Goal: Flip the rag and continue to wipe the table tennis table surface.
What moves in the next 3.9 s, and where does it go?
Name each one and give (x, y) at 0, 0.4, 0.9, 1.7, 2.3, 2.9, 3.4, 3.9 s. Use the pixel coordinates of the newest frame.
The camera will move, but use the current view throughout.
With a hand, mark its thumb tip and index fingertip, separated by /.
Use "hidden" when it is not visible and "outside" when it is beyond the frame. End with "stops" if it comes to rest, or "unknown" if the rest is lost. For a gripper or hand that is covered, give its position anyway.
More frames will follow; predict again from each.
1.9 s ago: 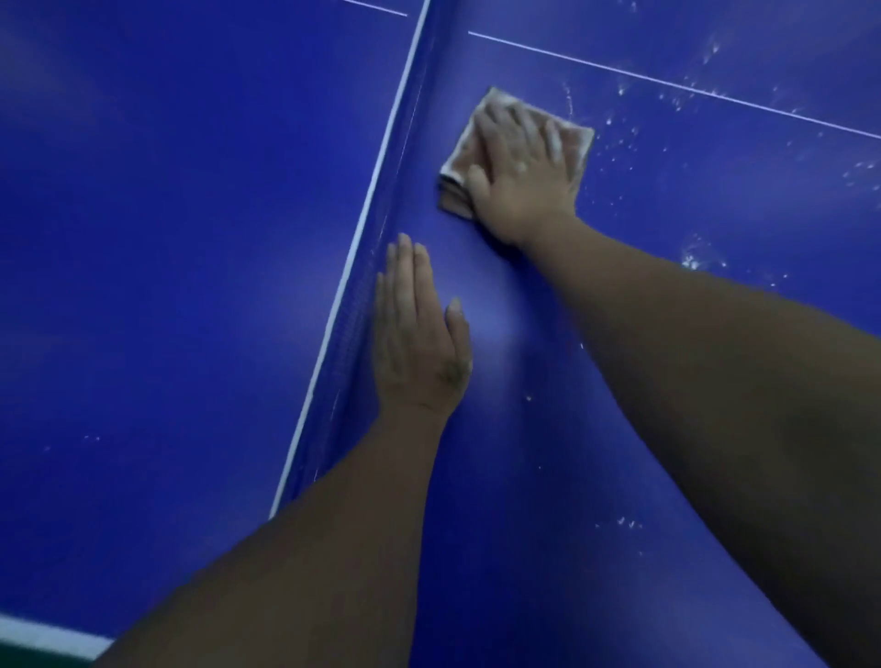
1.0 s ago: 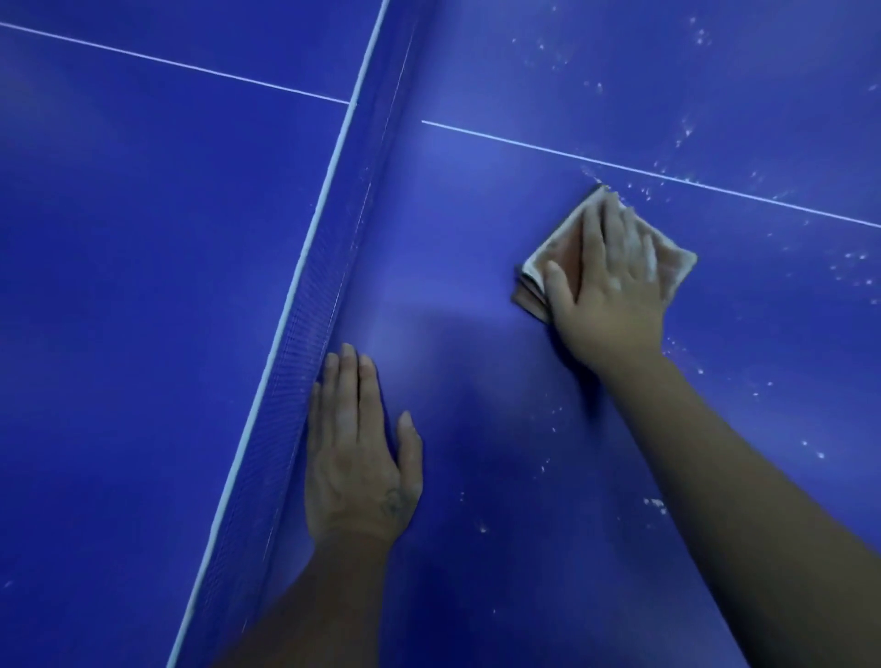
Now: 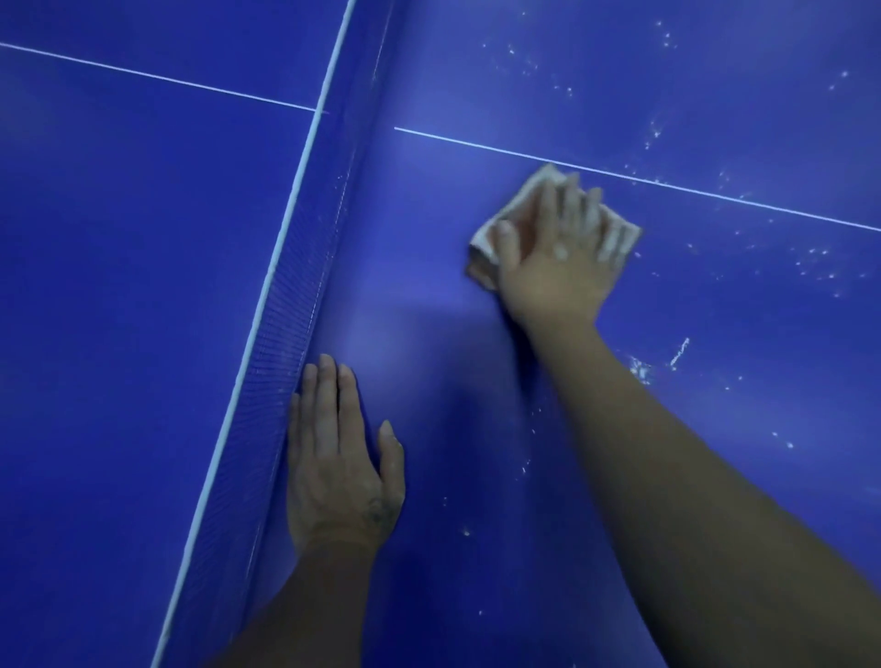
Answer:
folded brown and white rag: (552, 237) (657, 264) (517, 317) (576, 347) (532, 415) (467, 451) (663, 449) (524, 573)
left hand: (377, 421)/(332, 370) (375, 421)/(330, 370) (372, 420)/(329, 371) (371, 420)/(328, 370) (361, 493)/(339, 439) (361, 560)/(337, 502) stops
right hand: (508, 225)/(558, 182) (615, 251)/(661, 211) (468, 320)/(486, 264) (529, 347)/(549, 292) (484, 420)/(500, 361) (414, 456)/(437, 393) (627, 428)/(669, 386) (474, 589)/(474, 513)

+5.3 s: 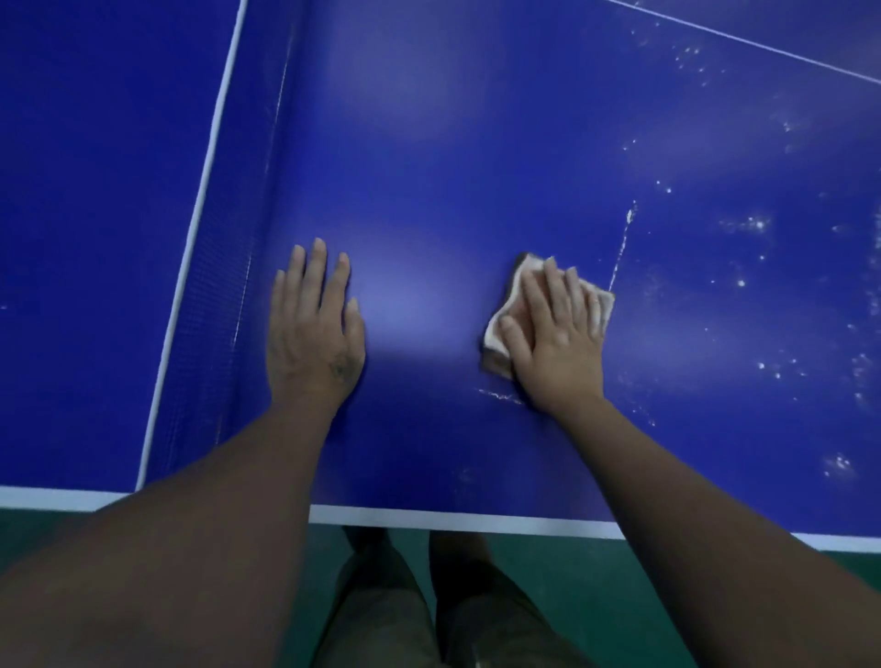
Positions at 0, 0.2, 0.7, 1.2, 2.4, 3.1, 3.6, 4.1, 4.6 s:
folded brown and white rag: (548, 318) (513, 298) (554, 364) (482, 448) (501, 466) (562, 434) (680, 409) (643, 357) (564, 344)
left hand: (346, 296)/(329, 253) (351, 378)/(329, 326) (352, 380)/(329, 327) (344, 381)/(326, 329) (353, 391)/(333, 345) (462, 381)/(449, 343) (473, 378)/(450, 340) stops
right hand: (511, 317)/(532, 272) (475, 287)/(508, 247) (516, 358)/(544, 315) (441, 447)/(463, 394) (451, 474)/(463, 415) (517, 442)/(521, 390) (640, 406)/(659, 367) (603, 356)/(614, 311) (515, 350)/(526, 299)

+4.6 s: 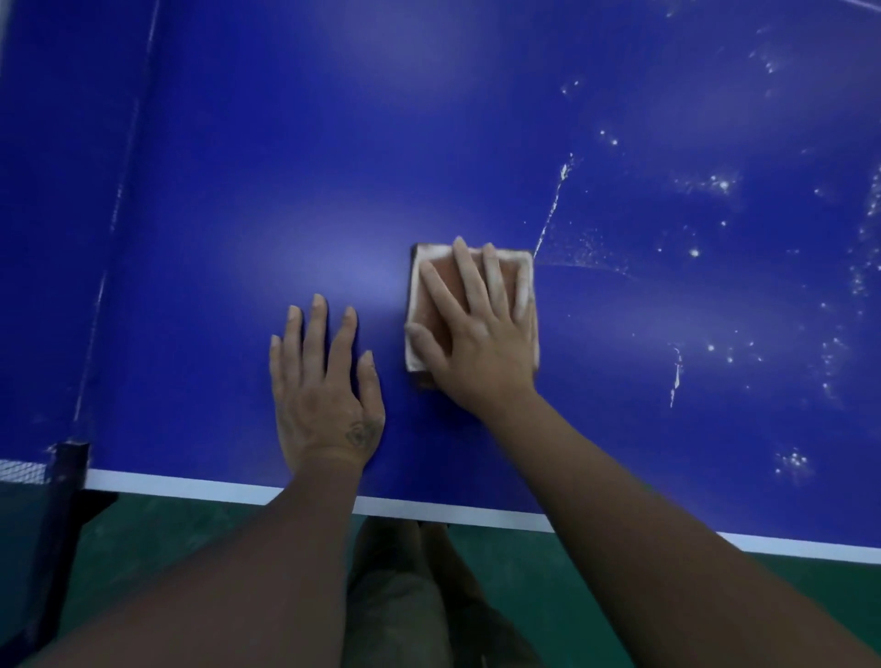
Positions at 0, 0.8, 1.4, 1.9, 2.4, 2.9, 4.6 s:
folded brown and white rag: (472, 314) (477, 261) (631, 240) (612, 163) (521, 121) (573, 111) outside
left hand: (358, 348)/(334, 304) (355, 349)/(333, 308) (447, 187)/(407, 136) (442, 189)/(405, 137) (440, 190)/(406, 140) (440, 195)/(405, 142) (441, 199)/(407, 149)
right hand: (414, 320)/(431, 262) (430, 257)/(445, 206) (594, 231)/(617, 190) (577, 156)/(593, 113) (481, 114)/(493, 69) (535, 103)/(554, 61) outside

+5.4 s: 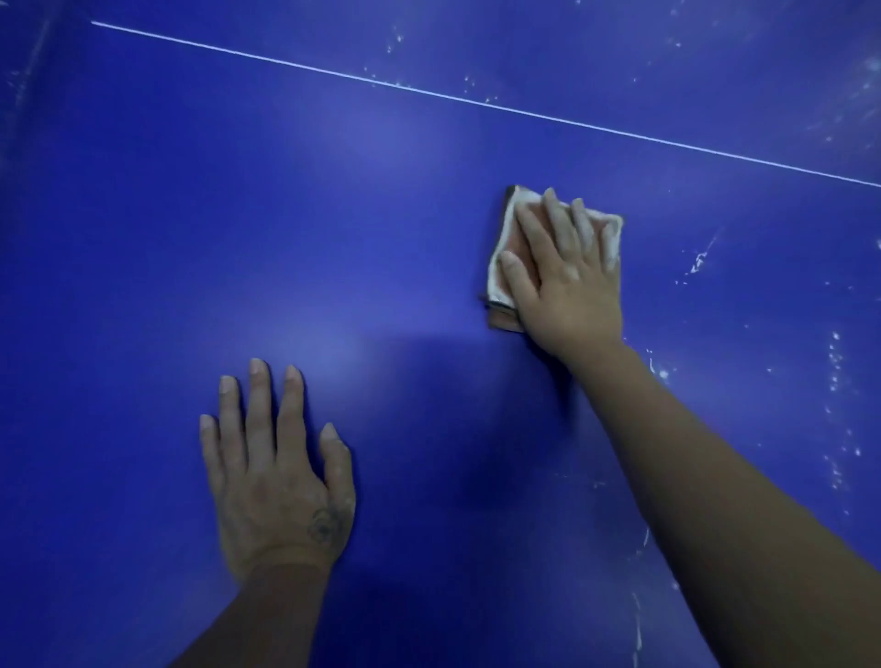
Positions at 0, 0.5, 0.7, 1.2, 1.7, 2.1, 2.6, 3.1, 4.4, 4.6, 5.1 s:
folded brown and white rag: (555, 263) (528, 332) (535, 354) (577, 388) (663, 443) (584, 615) (559, 468) (504, 655) outside outside outside
left hand: (317, 426)/(274, 372) (317, 429)/(272, 372) (319, 428)/(273, 373) (316, 429)/(271, 373) (316, 436)/(282, 381) (326, 562)/(289, 501) outside/(306, 615) outside/(305, 620) outside/(306, 618) outside/(306, 614) outside/(305, 615)
right hand: (515, 255)/(532, 206) (486, 320)/(514, 273) (490, 350)/(505, 297) (542, 359)/(584, 323) (631, 427)/(662, 383) (534, 606)/(553, 540) (515, 454)/(552, 398) outside/(444, 593) outside outside outside

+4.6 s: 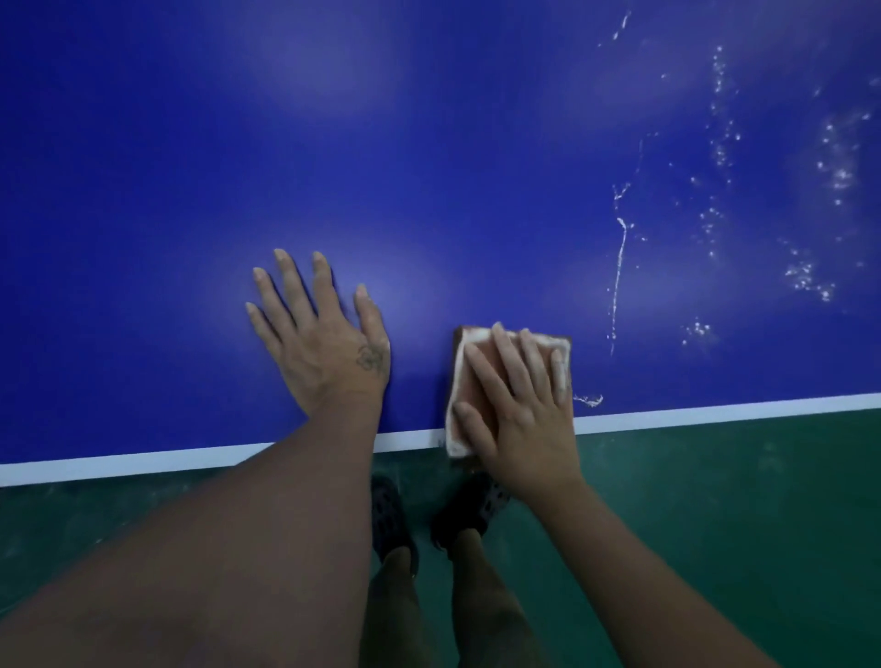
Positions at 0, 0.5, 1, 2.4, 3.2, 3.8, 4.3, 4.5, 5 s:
folded brown and white rag: (509, 395) (477, 418) (570, 376) (623, 392) (728, 354) (665, 299) (604, 288) (637, 253) (612, 246)
left hand: (352, 287)/(302, 256) (347, 289)/(302, 257) (349, 290)/(301, 256) (376, 309)/(344, 272) (505, 287)/(467, 246) (498, 290)/(468, 249) stops
right hand: (465, 398)/(476, 344) (433, 425)/(445, 369) (536, 372)/(558, 326) (582, 394)/(595, 341) (689, 352)/(701, 305) (627, 302)/(632, 255) (563, 288)/(567, 239) (599, 254)/(602, 209) (573, 246)/(582, 199)

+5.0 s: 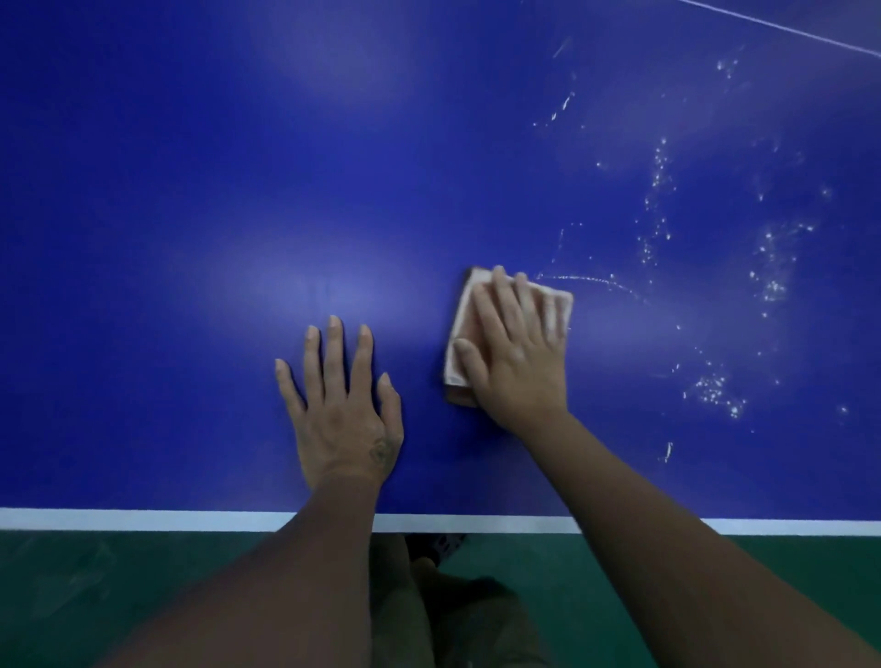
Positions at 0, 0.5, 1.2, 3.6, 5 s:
folded brown and white rag: (508, 340) (614, 308) (603, 246) (637, 42) (634, 143)
left hand: (378, 376)/(351, 325) (396, 314)/(373, 281) (440, 179)/(411, 132) (429, 187)/(408, 143) (440, 194)/(414, 158)
right hand: (467, 334)/(486, 286) (582, 291)/(612, 255) (569, 238)/(590, 200) (605, 1)/outside (604, 130)/(628, 97)

